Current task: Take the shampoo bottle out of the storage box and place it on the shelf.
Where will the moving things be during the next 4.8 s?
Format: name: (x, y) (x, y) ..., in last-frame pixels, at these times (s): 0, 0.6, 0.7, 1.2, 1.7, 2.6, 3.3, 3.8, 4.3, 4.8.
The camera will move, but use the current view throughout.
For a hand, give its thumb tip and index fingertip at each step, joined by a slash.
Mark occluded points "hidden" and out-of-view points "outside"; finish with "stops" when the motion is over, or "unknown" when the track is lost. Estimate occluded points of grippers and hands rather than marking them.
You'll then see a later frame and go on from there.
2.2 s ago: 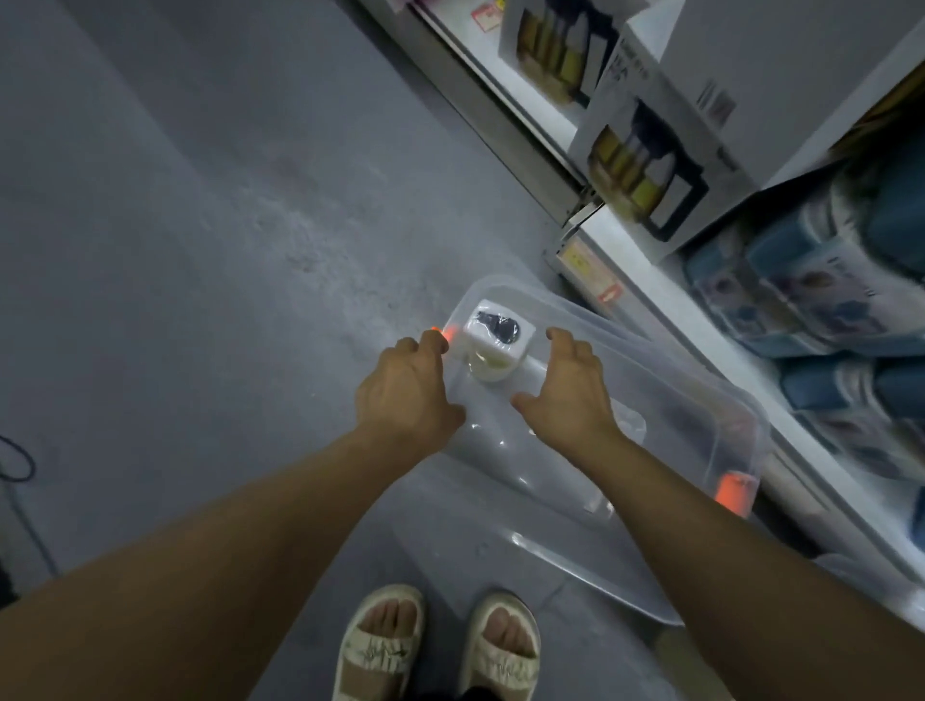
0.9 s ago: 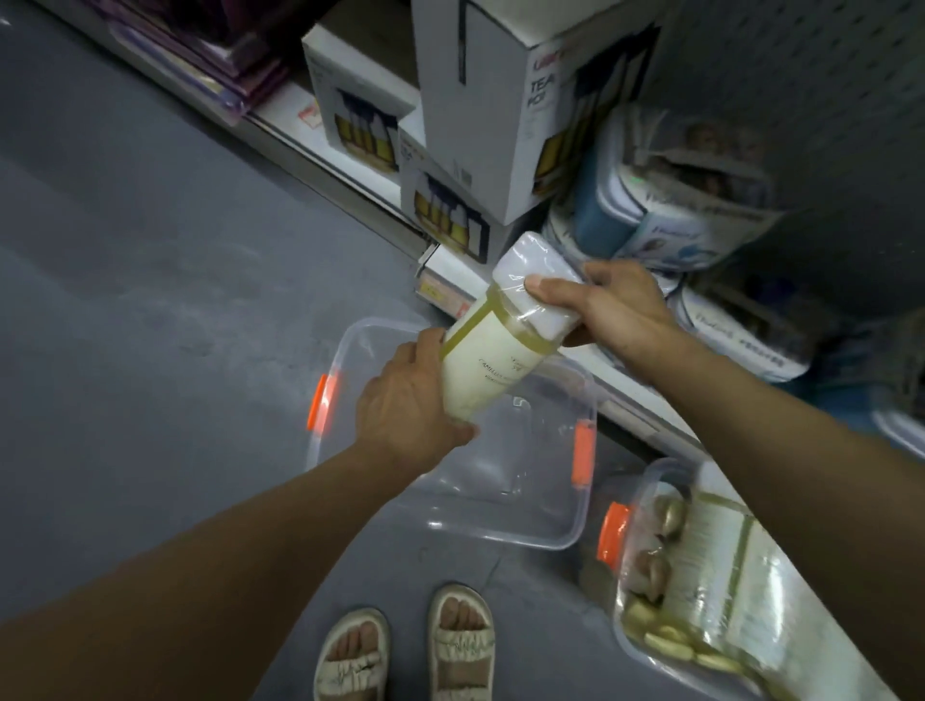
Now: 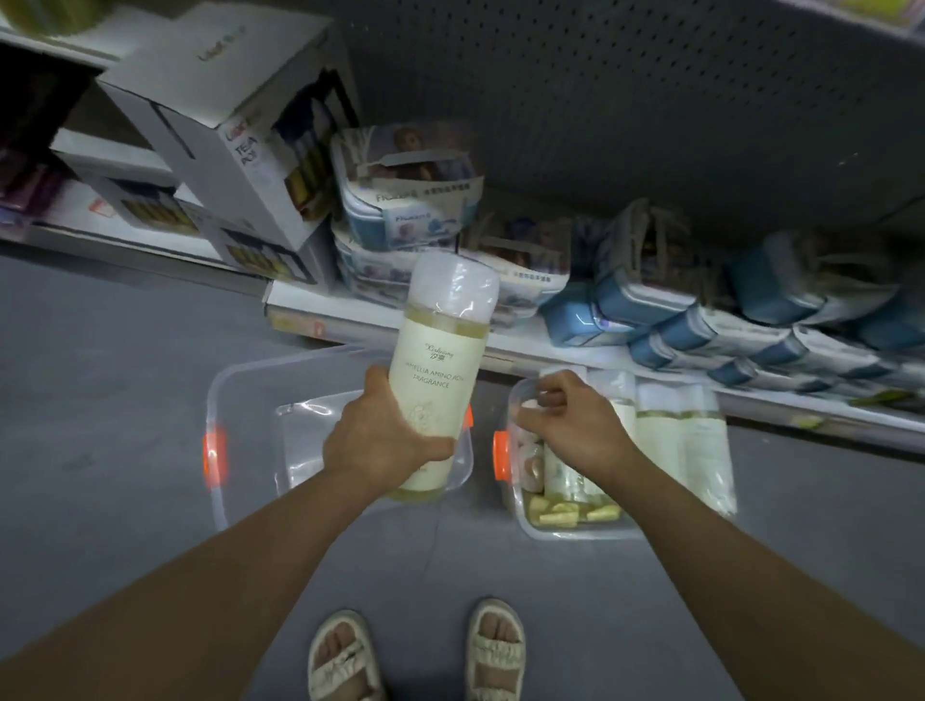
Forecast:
yellow shampoo bottle with white cap: (437, 376) (527, 422) (523, 425) (495, 421) (491, 400) hidden hidden hidden hidden hidden
yellow shampoo bottle with white cap: (568, 465) (568, 465) (568, 465) (568, 422) (582, 422) hidden hidden hidden hidden hidden
left hand: (459, 441)/(402, 384) (549, 469)/(497, 430) (545, 470)/(495, 433) (512, 463)/(468, 428) (509, 445)/(462, 402) unknown
right hand: (507, 407)/(530, 384) (579, 468)/(615, 436) (566, 467)/(608, 433) (540, 456)/(590, 429) (555, 442)/(587, 433) unknown

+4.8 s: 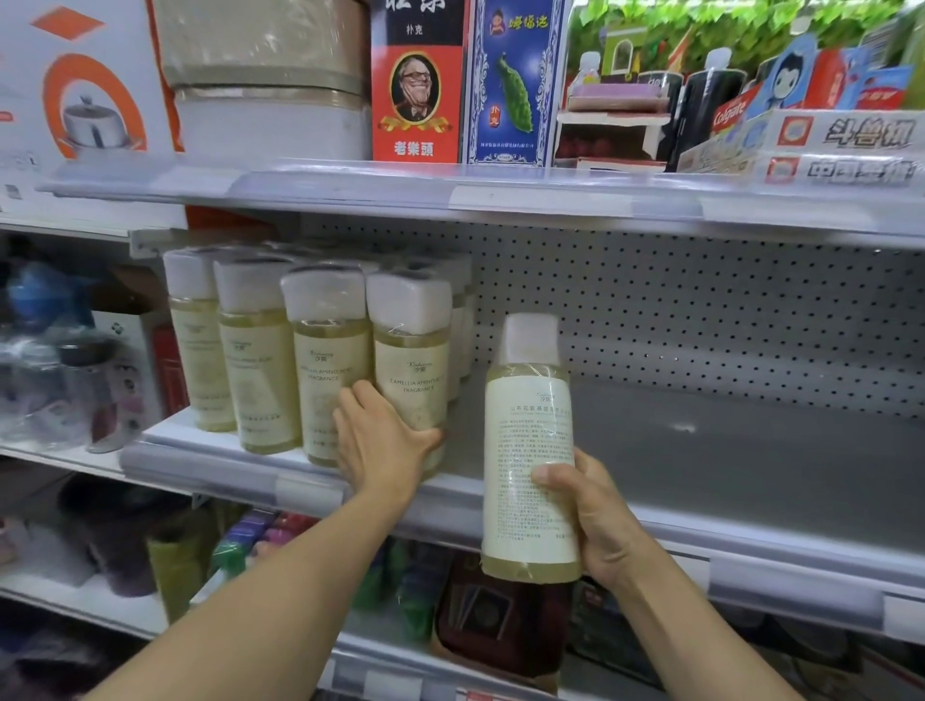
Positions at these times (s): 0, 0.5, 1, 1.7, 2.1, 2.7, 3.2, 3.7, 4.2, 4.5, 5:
yellow shampoo bottle with white cap: (530, 449) (534, 455) (522, 483) (501, 436) (537, 396) (521, 369) (501, 371) (498, 347) (494, 333) stops
left hand: (442, 423)/(375, 394) (427, 445)/(366, 392) (514, 407)/(513, 401) (565, 394)/(473, 335) (569, 388)/(536, 342) (493, 401)/(472, 357) (437, 409)/(412, 390) (425, 403)/(390, 398) (412, 399)/(374, 394) (411, 396)/(373, 391) (405, 416)/(371, 411)
right hand: (527, 487)/(511, 446) (529, 493)/(517, 447) (517, 540)/(497, 466) (434, 497)/(537, 446) (514, 482)/(540, 396) (484, 449)/(529, 396) (464, 449)/(501, 416) (476, 408)/(516, 385) (471, 391)/(512, 372) (475, 386)/(512, 368) (468, 401)/(504, 386)

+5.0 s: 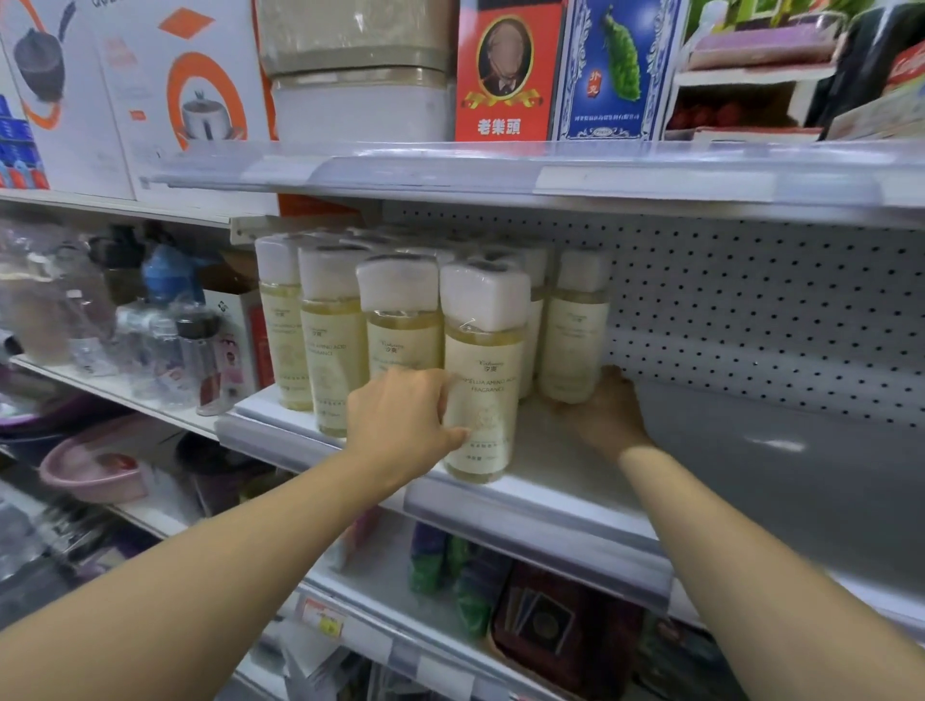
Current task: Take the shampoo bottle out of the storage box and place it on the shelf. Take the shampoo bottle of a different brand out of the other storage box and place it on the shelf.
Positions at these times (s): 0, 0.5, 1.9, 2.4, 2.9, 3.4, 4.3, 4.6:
left hand: (471, 415)/(437, 408) (469, 606)/(425, 575) outside outside outside outside outside outside
right hand: (539, 401)/(580, 386) (560, 599)/(626, 515) outside outside outside outside outside outside

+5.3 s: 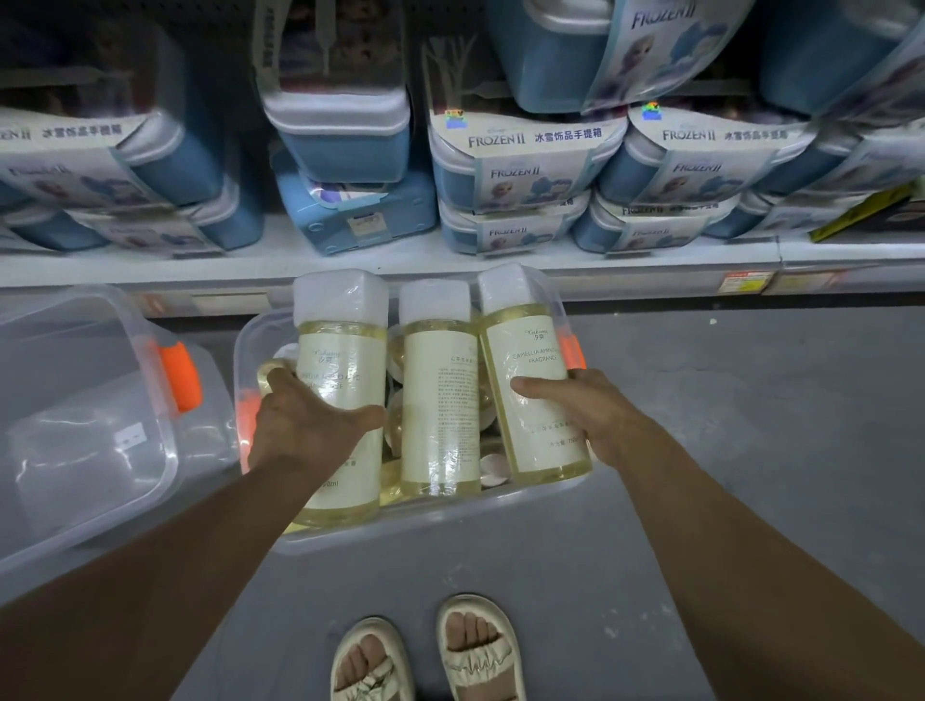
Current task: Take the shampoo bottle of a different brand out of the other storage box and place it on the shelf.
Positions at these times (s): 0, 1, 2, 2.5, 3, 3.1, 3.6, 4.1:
left hand: (381, 406)/(302, 376) outside unknown
right hand: (509, 391)/(518, 380) (208, 295)/(534, 96) unknown

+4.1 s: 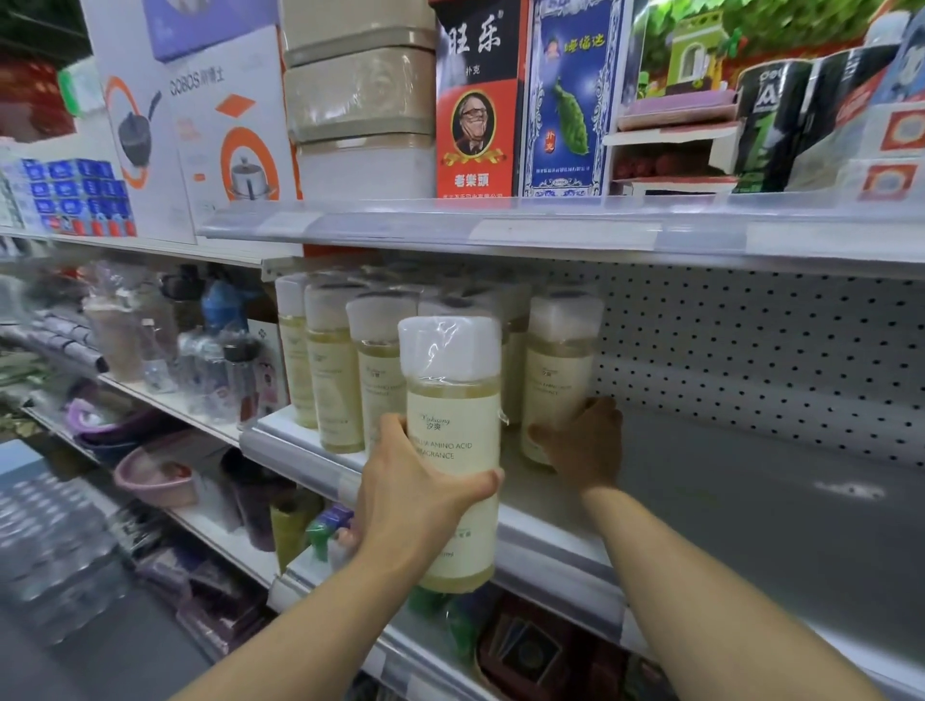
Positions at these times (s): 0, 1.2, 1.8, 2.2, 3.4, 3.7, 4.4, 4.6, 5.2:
yellow shampoo bottle with white cap: (452, 452) (547, 399) (546, 398) (542, 393) stops
yellow shampoo bottle with white cap: (559, 380) (587, 339) (587, 339) (587, 339) (587, 339) (587, 339) hidden hidden hidden
left hand: (503, 470)/(428, 423) (603, 426)/(527, 398) (503, 480)/(486, 438) (464, 475)/(448, 445) (430, 513)/(420, 482) (413, 605)/(403, 562) outside outside outside
right hand: (528, 430)/(583, 408) (614, 456)/(628, 414) (519, 483)/(567, 433) (499, 459)/(565, 424) (526, 505)/(568, 460) (509, 606)/(560, 514) outside outside outside

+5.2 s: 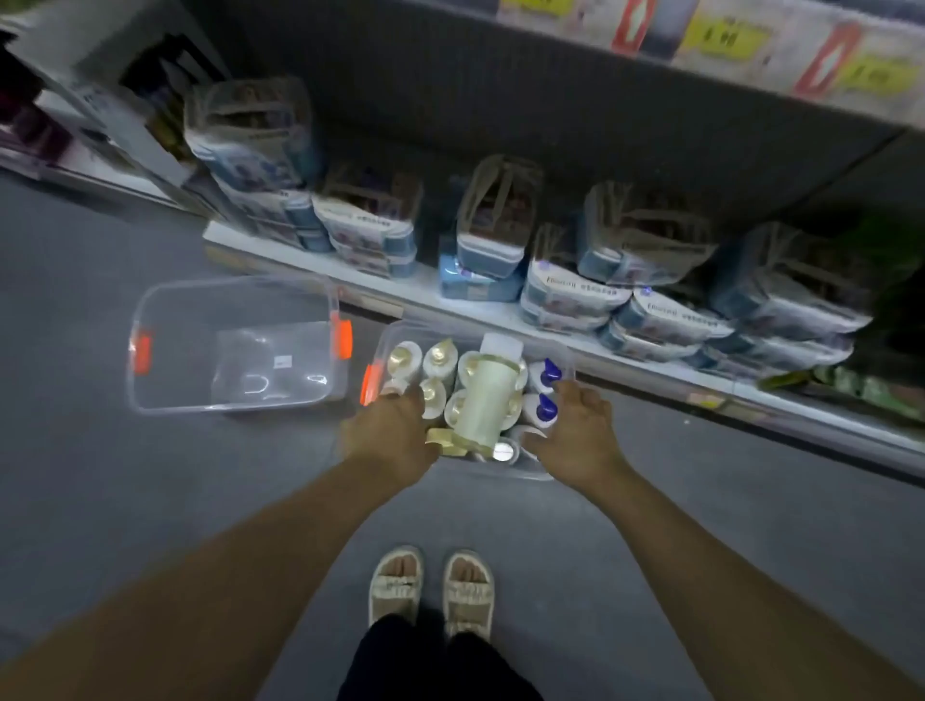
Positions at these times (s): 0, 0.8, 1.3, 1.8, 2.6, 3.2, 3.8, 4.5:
yellow shampoo bottle with white cap: (488, 393) (496, 385) (493, 378) (493, 389) (484, 364) (450, 279) outside hidden
left hand: (437, 438)/(418, 401) (507, 431)/(469, 394) (485, 426)/(458, 381) (491, 444)/(463, 399) (476, 443)/(462, 388) (400, 404)/(395, 318) (145, 195)/outside unknown
right hand: (521, 433)/(551, 388) (527, 431)/(545, 402) (518, 405)/(527, 388) (487, 381)/(516, 387) (467, 379)/(487, 353) (410, 344)/(469, 265) (190, 53)/outside unknown

